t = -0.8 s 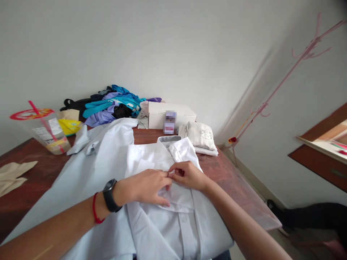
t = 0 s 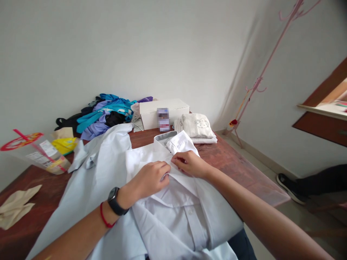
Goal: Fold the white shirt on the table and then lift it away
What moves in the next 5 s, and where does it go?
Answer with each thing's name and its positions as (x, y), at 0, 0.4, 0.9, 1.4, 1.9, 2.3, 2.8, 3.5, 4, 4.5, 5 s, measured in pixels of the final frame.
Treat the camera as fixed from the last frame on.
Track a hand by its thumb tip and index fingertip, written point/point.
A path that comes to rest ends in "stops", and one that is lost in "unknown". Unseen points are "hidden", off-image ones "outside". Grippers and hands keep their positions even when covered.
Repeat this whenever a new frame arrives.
white collared shirt: (176, 196) (176, 197) (172, 196) (166, 196) (169, 194) (175, 192) (174, 194) (175, 193) stops
left hand: (165, 174)/(167, 176) (136, 141)/(139, 138) unknown
right hand: (173, 160)/(173, 166) (173, 161)/(170, 154) (176, 170)/(168, 159) (178, 176)/(175, 168) (184, 148)/(186, 150) (221, 121)/(222, 126) (254, 120)/(253, 119) (182, 183)/(173, 160) (198, 163)/(179, 149) (187, 160)/(183, 145) (193, 142)/(193, 140)

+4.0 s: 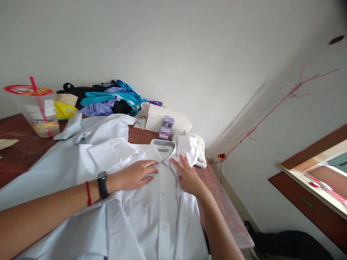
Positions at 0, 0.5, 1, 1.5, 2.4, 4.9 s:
left hand: (152, 177)/(159, 174) (152, 177)/(158, 174) (152, 177)/(159, 174) (152, 177)/(158, 174) (152, 177)/(158, 174) (138, 137)/(141, 131)
right hand: (185, 180)/(172, 160) (176, 173)/(177, 158) (188, 159)/(188, 157) (185, 157)/(185, 159) (182, 158)/(182, 160) (184, 156)/(182, 159)

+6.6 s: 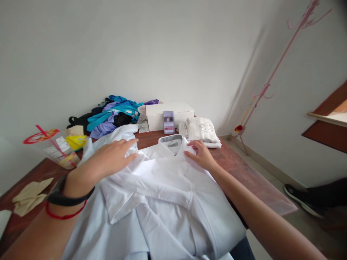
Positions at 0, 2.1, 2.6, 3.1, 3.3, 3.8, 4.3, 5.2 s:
white collared shirt: (171, 199) (173, 198) (173, 201) (177, 201) (176, 201) (173, 217) (171, 220) (170, 209)
left hand: (136, 154)/(138, 141) outside unknown
right hand: (185, 153)/(187, 147) (187, 165)/(188, 152) (191, 150)/(189, 151) (190, 152)/(187, 149) (187, 158)/(183, 149) (190, 183)/(172, 158) (199, 195)/(169, 163) (173, 160)/(163, 168)

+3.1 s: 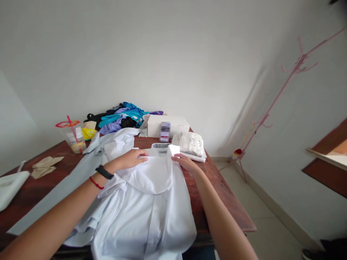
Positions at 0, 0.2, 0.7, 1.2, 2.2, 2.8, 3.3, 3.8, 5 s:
white collared shirt: (152, 196) (152, 197) (142, 201) (139, 200) (142, 195) (150, 196) (153, 194) (151, 195) hidden
left hand: (147, 159)/(148, 157) (145, 164)/(148, 158) (139, 152)/(141, 163) (149, 164)/(156, 170) (142, 166)/(153, 162) (145, 167)/(148, 169) (154, 170)/(157, 158) (144, 175)/(154, 173) unknown
right hand: (172, 157)/(173, 156) (168, 162)/(170, 156) (162, 178)/(156, 158) (161, 184)/(150, 160) (155, 160)/(147, 166) (167, 154)/(165, 155) (160, 166)/(155, 167) (149, 179)/(146, 173) (157, 170)/(152, 171)

